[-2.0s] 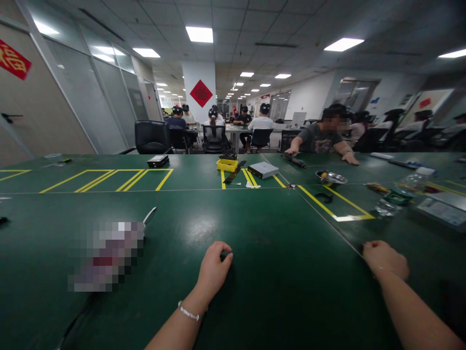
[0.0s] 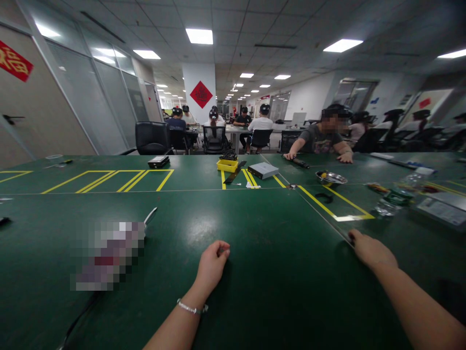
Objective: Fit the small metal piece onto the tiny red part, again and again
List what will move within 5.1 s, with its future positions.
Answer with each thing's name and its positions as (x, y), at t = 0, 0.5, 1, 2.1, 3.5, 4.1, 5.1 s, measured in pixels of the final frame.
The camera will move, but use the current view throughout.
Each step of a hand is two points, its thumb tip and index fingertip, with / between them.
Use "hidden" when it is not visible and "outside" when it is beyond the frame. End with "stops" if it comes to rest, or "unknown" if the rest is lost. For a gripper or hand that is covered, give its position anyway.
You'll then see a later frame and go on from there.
small metal piece: hidden (301, 227) (239, 251) hidden (234, 245) stops
tiny red part: hidden (360, 247) (360, 247) (266, 232) (241, 249) (242, 247) (240, 244)
left hand: (227, 251)/(229, 249) (231, 247)/(231, 251) (236, 248)/(237, 253) (228, 238)/(233, 250) (236, 244)/(238, 248) (235, 251)/(236, 246) (236, 249)/(237, 245)
right hand: (354, 244)/(347, 239) (301, 229)/(299, 227) (241, 254)/(235, 245) (271, 232)/(271, 229) (246, 250)/(244, 246) (245, 252)/(243, 243) (245, 244)/(237, 243)

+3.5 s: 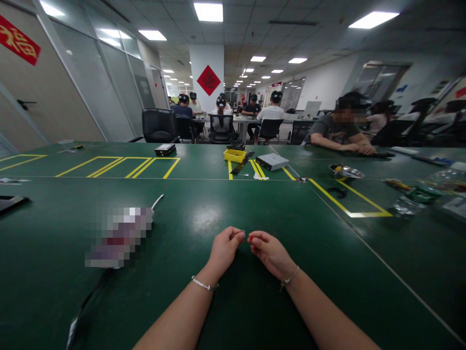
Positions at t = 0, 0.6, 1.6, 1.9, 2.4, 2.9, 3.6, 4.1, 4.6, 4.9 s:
small metal piece: (242, 235) (243, 237) (242, 235) (244, 236) (320, 222) (344, 230) (395, 247) (383, 243) (373, 240) (369, 239)
tiny red part: (250, 239) (251, 237) (250, 234) (248, 234) (325, 221) (349, 229) (400, 247) stops
left hand: (243, 234)/(244, 238) (241, 241)/(243, 236) (242, 239)/(243, 235) (243, 239)/(244, 237) (241, 237)/(239, 227) (242, 239)/(242, 229) (244, 242)/(246, 228) (243, 240)/(247, 236) stops
right hand: (253, 240)/(251, 236) (252, 242)/(250, 234) (253, 235)/(244, 233) (251, 236)/(243, 234) (322, 221)/(323, 220) (386, 240)/(386, 239) (284, 231)/(280, 217) (370, 246)/(368, 238) unknown

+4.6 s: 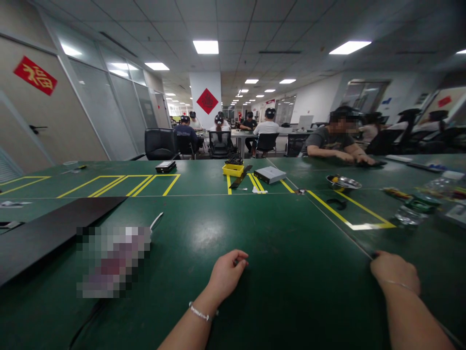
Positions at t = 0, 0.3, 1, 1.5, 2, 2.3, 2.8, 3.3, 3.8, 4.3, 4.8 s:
small metal piece: (378, 255) (373, 253) (313, 254) (243, 254) (243, 254) (244, 254) (244, 258) (244, 255) (247, 255) (244, 259) (243, 259)
tiny red part: (402, 263) (402, 263) (402, 263) (402, 263) hidden hidden hidden (248, 254) (253, 252) (249, 257) (246, 258)
left hand: (243, 261)/(248, 257) (244, 261)/(248, 258) (246, 259)/(249, 257) (242, 252)/(246, 259) (239, 250)/(245, 266) (244, 253)/(247, 260) (245, 261)/(245, 255) (240, 250)/(243, 265) (244, 259)/(244, 255) stops

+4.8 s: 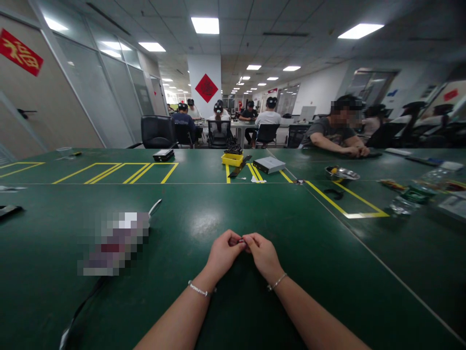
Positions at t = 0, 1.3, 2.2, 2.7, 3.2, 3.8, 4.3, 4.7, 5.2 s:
small metal piece: (241, 240) hidden (242, 239) hidden hidden (365, 245) (365, 245) hidden hidden
tiny red part: (244, 239) hidden (245, 237) (298, 224) (321, 232) (361, 246) stops
left hand: (244, 244)/(241, 243) (244, 244)/(246, 239) (240, 241)/(240, 238) (242, 245)/(241, 232) (243, 246)/(245, 241) (252, 253)/(249, 232) (254, 257)/(253, 238) (249, 252)/(251, 238) (249, 253)/(252, 243)
right hand: (246, 237)/(242, 241) (247, 238)/(245, 240) (245, 246)/(239, 237) (297, 224)/(295, 220) (364, 241)/(368, 238) (243, 264)/(240, 237) (242, 269)/(235, 242) (346, 224)/(363, 222) (357, 235)/(364, 239)

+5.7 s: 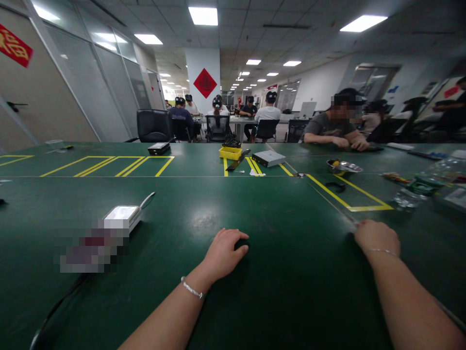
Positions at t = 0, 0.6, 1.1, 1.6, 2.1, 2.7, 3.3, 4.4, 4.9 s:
tiny red part: (375, 236) (375, 236) (336, 234) (296, 231) (255, 229) (256, 224) (253, 222) hidden hidden
left hand: (247, 247)/(250, 237) (244, 245)/(245, 238) (236, 234)/(239, 225) (237, 235)/(241, 227) (240, 235)/(243, 229) (243, 238)/(243, 236) (240, 236)/(241, 232) (232, 230)/(229, 221) (227, 224)/(229, 221)
right hand: (356, 224)/(352, 228) (256, 230)/(253, 227) (356, 232)/(353, 232) (276, 221)/(274, 219) (252, 233)/(252, 229) (248, 231)/(244, 228) (253, 230)/(244, 226) (337, 214)/(332, 211) (366, 231)/(373, 230)

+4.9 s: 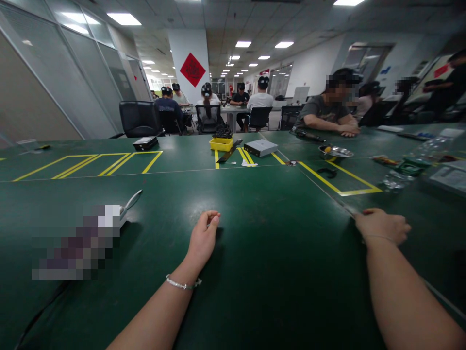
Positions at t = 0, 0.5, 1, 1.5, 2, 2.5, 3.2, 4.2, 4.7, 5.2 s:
small metal piece: hidden (368, 224) hidden hidden hidden hidden hidden (228, 226) (233, 227) (233, 229)
tiny red part: hidden (355, 219) (355, 219) (355, 219) (355, 219) (355, 219) hidden hidden hidden (234, 229)
left hand: (217, 218)/(219, 215) (226, 224)/(230, 216) (228, 226)/(231, 221) (229, 229)/(232, 224) (229, 229)/(232, 225) (241, 246)/(240, 228) (225, 221)/(231, 228) (230, 231)/(229, 223) (232, 228)/(234, 229) (235, 233)/(235, 232)
right hand: (356, 215)/(362, 213) (226, 252)/(219, 229) (354, 207)/(381, 208) (355, 213)/(370, 215) (359, 215)/(357, 218) (237, 229)/(233, 225) (334, 206)/(339, 207) (245, 230)/(242, 222) (235, 231)/(236, 228) (238, 227)/(235, 225)

